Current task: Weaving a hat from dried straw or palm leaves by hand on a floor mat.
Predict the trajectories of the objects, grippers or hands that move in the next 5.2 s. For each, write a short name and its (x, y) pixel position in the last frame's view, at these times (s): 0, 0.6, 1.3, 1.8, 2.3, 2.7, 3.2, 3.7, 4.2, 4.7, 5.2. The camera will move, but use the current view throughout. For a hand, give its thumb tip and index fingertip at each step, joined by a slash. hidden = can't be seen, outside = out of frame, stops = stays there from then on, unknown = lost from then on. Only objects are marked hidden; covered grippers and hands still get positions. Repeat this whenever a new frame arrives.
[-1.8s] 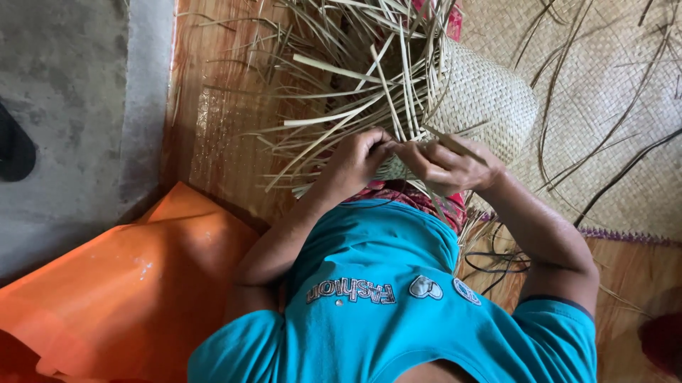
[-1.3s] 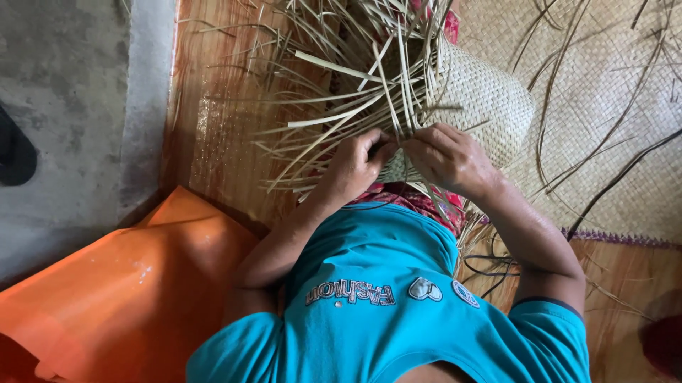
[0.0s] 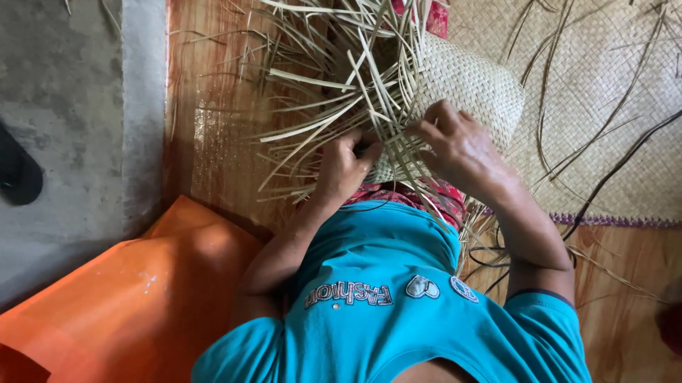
left hand: (384, 149)/(381, 148) (387, 143)/(384, 143) (389, 146)/(392, 139) (387, 146)/(388, 142) (386, 142)/(386, 139) (390, 146)/(383, 157) (396, 147)/(389, 151) (392, 149)/(382, 166) (402, 146)/(386, 170) (401, 150)/(387, 156) (394, 149)/(382, 168)
right hand: (422, 147)/(413, 135) (392, 136)/(390, 134) (394, 142)/(392, 141) (399, 151)/(399, 149) (390, 134)/(392, 127) (402, 155)/(398, 154) (396, 142)/(399, 138) (406, 156)/(407, 159) (406, 138)/(406, 142) (406, 160)/(409, 165) (404, 158)/(402, 155)

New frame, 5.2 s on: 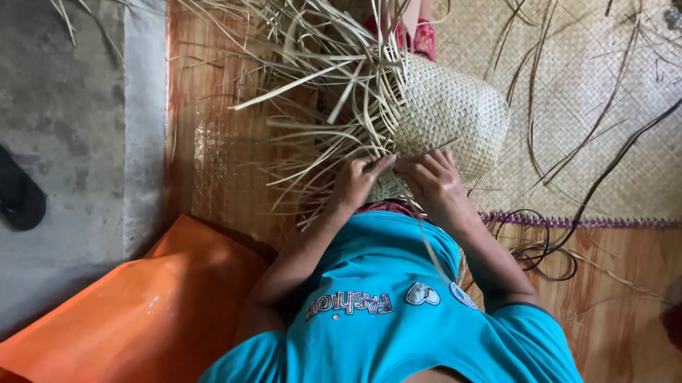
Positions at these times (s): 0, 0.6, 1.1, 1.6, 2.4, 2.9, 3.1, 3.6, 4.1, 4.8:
left hand: (390, 162)/(379, 181) (389, 161)/(392, 156) (391, 155)/(386, 167) (382, 172)/(376, 168) (372, 170)/(373, 171) (371, 166)/(377, 176) (371, 163)/(377, 175) (383, 162)/(387, 173) (384, 164)/(386, 170) (380, 168)/(381, 173)
right hand: (399, 170)/(397, 168) (392, 162)/(398, 153) (390, 177)/(396, 150) (377, 181)/(386, 162) (380, 177)/(382, 172) (387, 174)/(389, 173) (400, 169)/(406, 163) (394, 163)/(390, 167) (400, 147)/(402, 165) (413, 146)/(399, 163)

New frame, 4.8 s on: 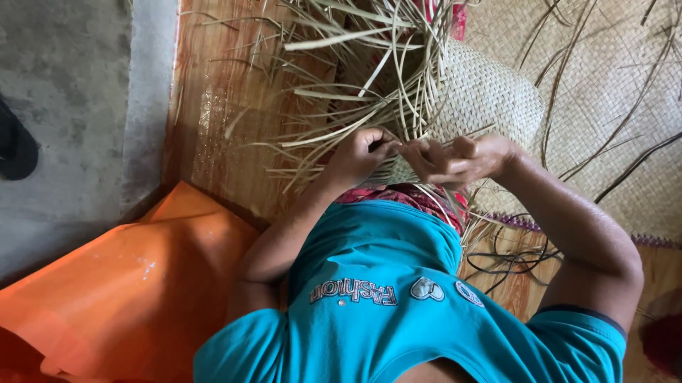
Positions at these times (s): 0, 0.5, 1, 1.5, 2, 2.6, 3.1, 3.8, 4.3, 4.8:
partly woven straw hat: (458, 104) (462, 104) (460, 103) (460, 102) (453, 100) (455, 106) (451, 105) (450, 109) stops
left hand: (394, 150)/(394, 156) (400, 146)/(402, 142) (398, 143)/(401, 143) (397, 143)/(400, 143) (391, 143)/(389, 144) (395, 145)/(389, 144) (391, 144)/(397, 143) (390, 144)/(392, 144) (395, 143)/(394, 148) (400, 144)/(398, 151)
right hand: (432, 130)/(414, 147) (417, 142)/(412, 140) (415, 144)/(417, 143) (409, 147)/(415, 140) (441, 127)/(435, 130) (409, 138)/(405, 135) (404, 155)/(401, 150) (396, 138)/(405, 133) (403, 156)/(398, 152) (398, 136)/(403, 135)

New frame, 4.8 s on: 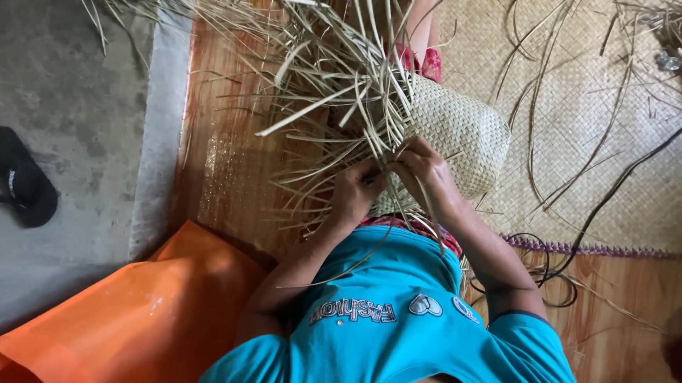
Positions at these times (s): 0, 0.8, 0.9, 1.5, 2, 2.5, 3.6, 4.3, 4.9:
left hand: (390, 171)/(390, 177) (387, 171)/(384, 183) (391, 171)/(386, 183) (391, 169)/(380, 185) (396, 166)/(383, 191) (398, 164)/(390, 188) (399, 177)/(388, 197) (396, 186)/(379, 175) (372, 182)/(365, 175)
right hand: (388, 164)/(393, 163) (396, 180)/(392, 177) (398, 177)/(396, 174) (403, 176)/(400, 173) (405, 182)/(402, 181) (403, 162)/(414, 151) (398, 180)/(398, 171) (465, 238)/(476, 235) (385, 194)/(393, 165)

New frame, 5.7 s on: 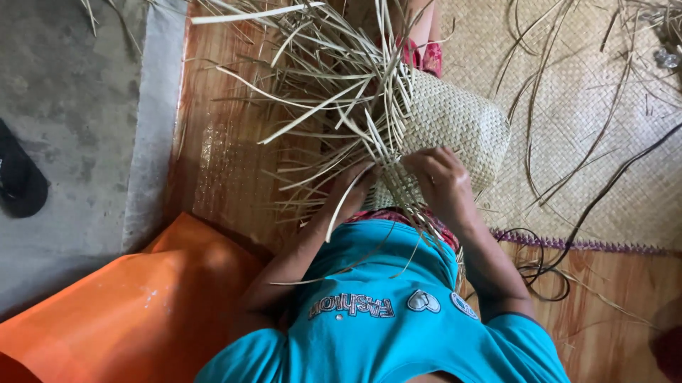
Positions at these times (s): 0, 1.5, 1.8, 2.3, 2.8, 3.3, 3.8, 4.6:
partly woven straw hat: (426, 133) (428, 137) (427, 137) (439, 137) (439, 135) (437, 128) (437, 130) (432, 138)
left hand: (376, 170)/(382, 180) (382, 177)/(380, 187) (379, 172)/(377, 183) (383, 170)/(382, 181) (390, 167)/(384, 177) (387, 167)/(389, 173) (382, 173)/(385, 175) (377, 177)/(378, 175)
right hand: (408, 166)/(404, 162) (388, 204)/(391, 196) (399, 208)/(386, 210) (398, 173)/(394, 174) (406, 165)/(401, 173) (400, 172)/(399, 169) (396, 174)/(402, 168) (518, 109)/(519, 106)

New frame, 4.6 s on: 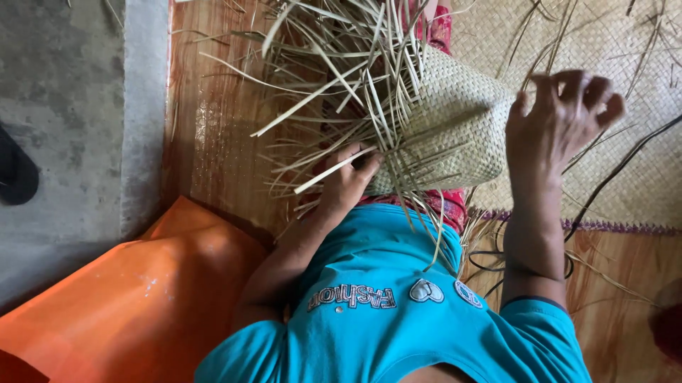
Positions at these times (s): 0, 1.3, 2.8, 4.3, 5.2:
left hand: (379, 161)/(379, 158) (381, 160)/(383, 159) (384, 167)/(389, 155) (332, 208)/(320, 186) (384, 171)/(388, 171)
right hand: (532, 83)/(533, 80) (388, 146)/(391, 148) (417, 184)/(404, 178) (398, 172)/(395, 165) (415, 149)/(415, 144)

